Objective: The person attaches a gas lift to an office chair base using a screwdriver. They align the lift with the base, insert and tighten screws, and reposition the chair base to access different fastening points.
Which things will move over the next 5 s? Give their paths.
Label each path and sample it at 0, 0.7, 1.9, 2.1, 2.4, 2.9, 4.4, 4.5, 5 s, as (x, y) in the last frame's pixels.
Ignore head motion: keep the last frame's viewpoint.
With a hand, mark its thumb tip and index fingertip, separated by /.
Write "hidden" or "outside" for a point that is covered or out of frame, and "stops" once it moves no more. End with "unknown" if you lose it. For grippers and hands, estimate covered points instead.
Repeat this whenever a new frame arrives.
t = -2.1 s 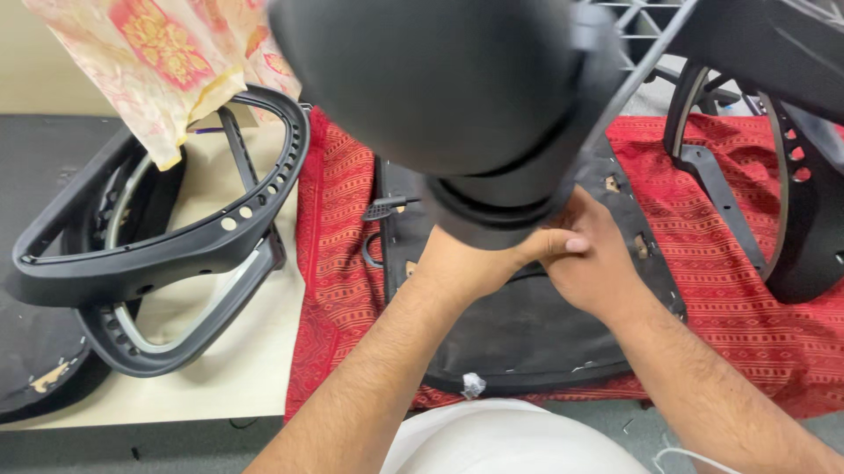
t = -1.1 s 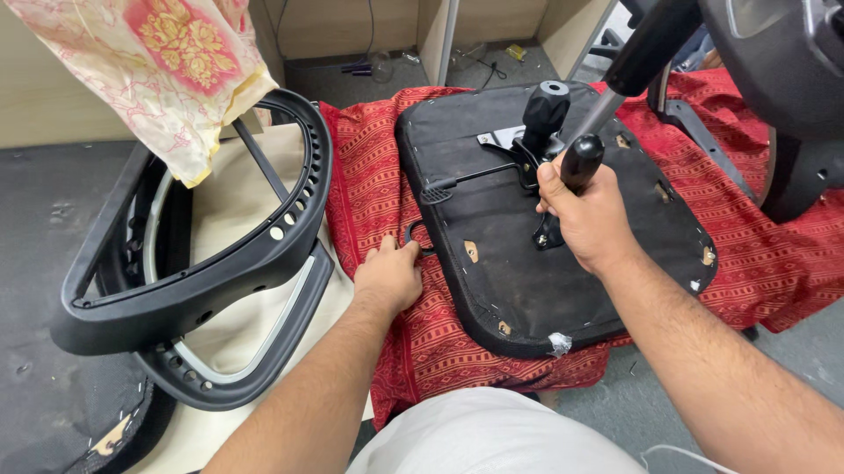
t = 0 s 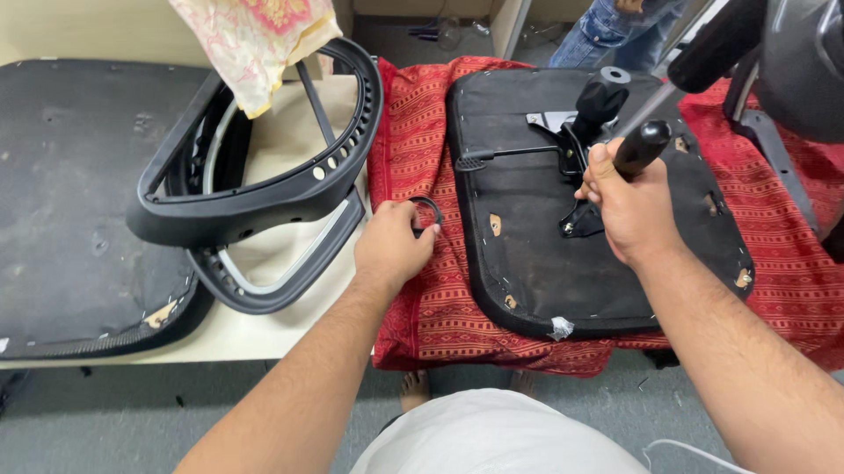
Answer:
black-handled screwdriver: (630, 161) (618, 154) (647, 177) (644, 174) (646, 164) (653, 154) hidden (672, 167) (669, 143)
black and silver ring: (422, 215) (299, 187) (408, 242) stops
left hand: (435, 229)/(411, 229) (352, 198)/(286, 181) (459, 230)/(453, 220) (517, 213)/(514, 205) (629, 170)/(622, 146) (720, 140)/(726, 118) (679, 136)/(646, 178) (681, 125)/(666, 164) (709, 130)/(660, 146)
right hand: (592, 146)/(600, 176) (578, 148)/(594, 177) (605, 155)/(604, 187) (601, 158)/(601, 186) (597, 164)/(591, 172) (591, 173)/(589, 163) (613, 248)/(619, 220) stops

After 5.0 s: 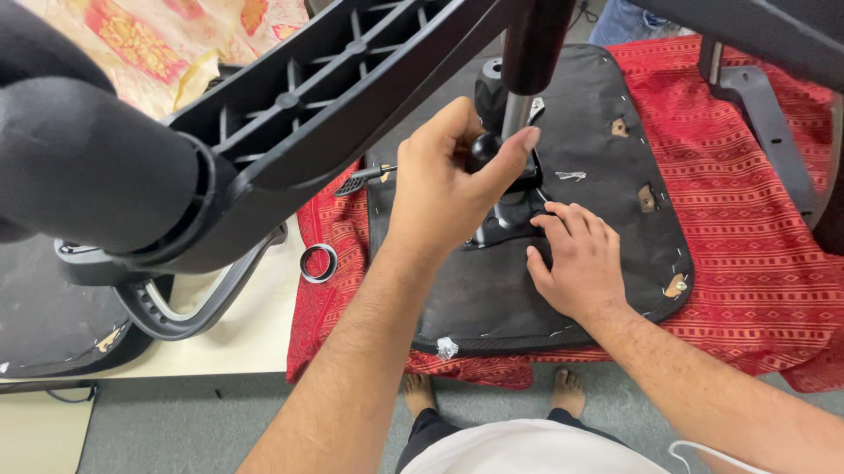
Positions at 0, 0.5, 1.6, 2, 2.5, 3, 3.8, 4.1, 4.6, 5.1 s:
black-handled screwdriver: (484, 155) (451, 133) (449, 143) (428, 152) (457, 168) (442, 156) (448, 168) (458, 164) (463, 154) (454, 155)
left hand: (524, 136)/(478, 159) (493, 103)/(479, 140) (494, 114)/(458, 146) (469, 122)/(460, 144) (457, 110)/(484, 139) (473, 130)/(448, 149) (446, 98)/(475, 134) (459, 106)/(492, 125) (502, 133)/(478, 153) (501, 120)/(505, 154)

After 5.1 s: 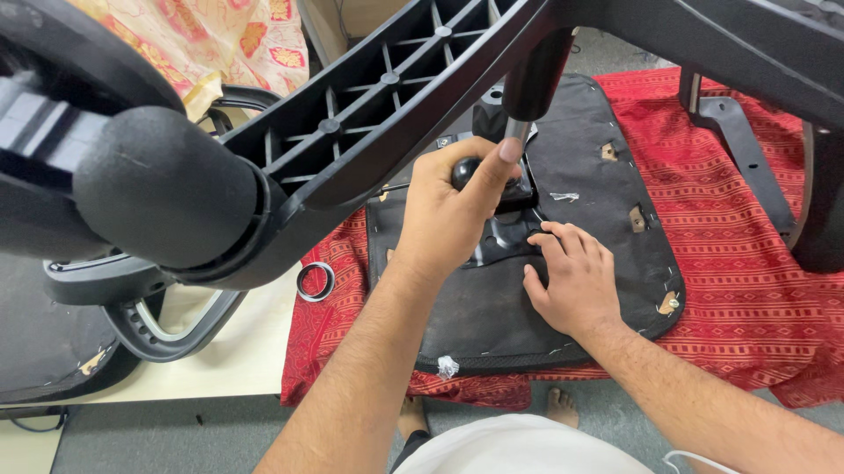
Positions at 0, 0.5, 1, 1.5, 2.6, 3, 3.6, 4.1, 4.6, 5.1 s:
black-handled screwdriver: (467, 179) (469, 183) (447, 198) (466, 186) (473, 192) (459, 187) (442, 179) (455, 185) (426, 188) (443, 196)
left hand: (513, 147)/(515, 178) (486, 143)/(494, 166) (460, 127)/(462, 177) (465, 129)/(495, 156) (497, 151)/(506, 153) (488, 180)/(470, 192) (476, 150)/(467, 173) (489, 157)/(481, 192) (411, 141)/(431, 159) (434, 138)/(448, 171)

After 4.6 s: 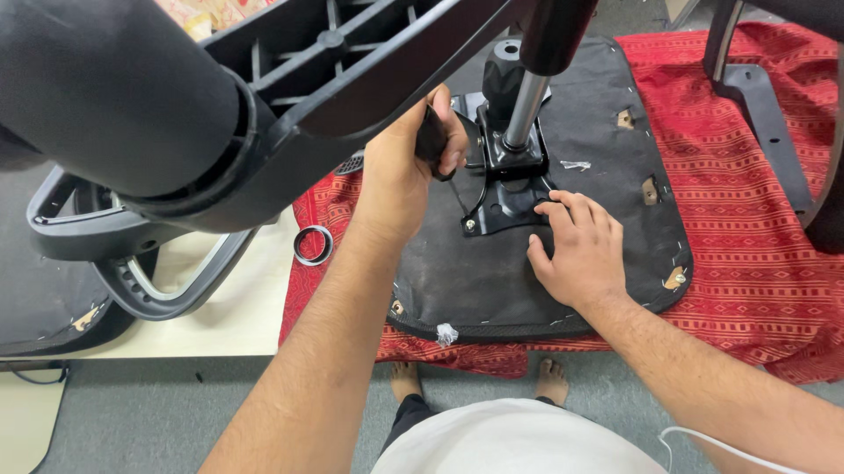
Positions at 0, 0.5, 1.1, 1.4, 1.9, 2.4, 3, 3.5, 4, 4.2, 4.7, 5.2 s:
black-handled screwdriver: (434, 147) (452, 156) (459, 158) (470, 149) (462, 149) (461, 151) (491, 143) (471, 109) (476, 135) (475, 104) (468, 107) (474, 113)
left hand: (420, 94)/(440, 116) (446, 89)/(458, 129) (453, 74)/(479, 150) (463, 59)/(479, 120) (448, 60)/(471, 129) (443, 66)/(465, 123) (507, 62)/(521, 111) (535, 57)/(518, 90) (483, 58)/(497, 49) (509, 80)/(491, 74) (533, 75)/(500, 116) (542, 78)/(514, 115)
right hand: (536, 240)/(542, 207) (536, 238)/(542, 206) (536, 238)/(541, 204) (535, 237)/(541, 205) (537, 238)/(542, 204) (537, 237)/(542, 204) (538, 238)/(543, 206) (537, 238)/(543, 205) (538, 240)/(543, 207) (538, 239)/(544, 206) (539, 239)/(545, 205) (517, 230)/(523, 213)

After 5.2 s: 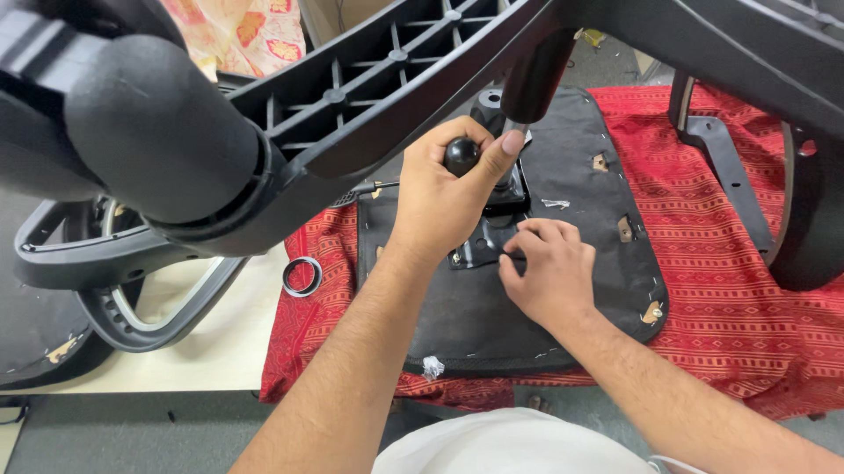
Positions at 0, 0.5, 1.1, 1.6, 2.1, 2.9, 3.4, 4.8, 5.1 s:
black-handled screwdriver: (460, 163) (452, 181) (456, 185) (454, 186) (455, 178) (453, 179) (463, 183) (461, 155) (467, 177)
small silver screw: (456, 258) (470, 249) (471, 246) (470, 245) (469, 246) (468, 248) (469, 247) (467, 259) (467, 259)
left hand: (520, 135)/(496, 165) (507, 150)/(482, 182) (516, 162)/(492, 186) (513, 159)/(491, 187) (509, 150)/(489, 180) (510, 155)/(489, 189) (525, 167)/(501, 193) (510, 120)/(489, 166) (469, 110)/(497, 146)
right hand: (503, 265)/(508, 249) (469, 258)/(468, 248) (468, 257)/(470, 252) (467, 259)/(468, 258) (467, 262)/(466, 256) (465, 261)/(469, 258) (465, 260)/(470, 257) (519, 281)/(529, 279) (519, 280)/(529, 279)

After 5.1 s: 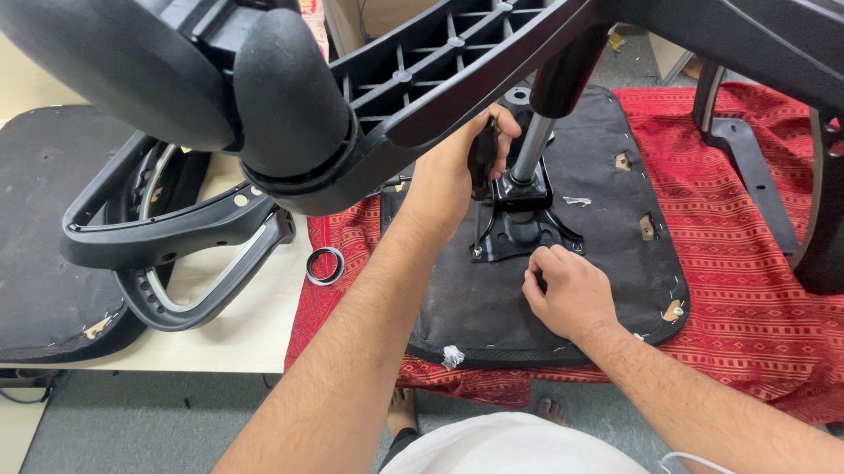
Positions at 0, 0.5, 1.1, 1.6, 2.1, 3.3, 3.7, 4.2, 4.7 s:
left hand: (487, 99)/(512, 135) (526, 131)/(505, 153) (504, 105)/(511, 150) (510, 118)/(524, 139) (523, 115)/(511, 157) (503, 102)/(524, 150) (513, 126)/(518, 142) (487, 103)/(508, 144) (504, 115)/(521, 137)

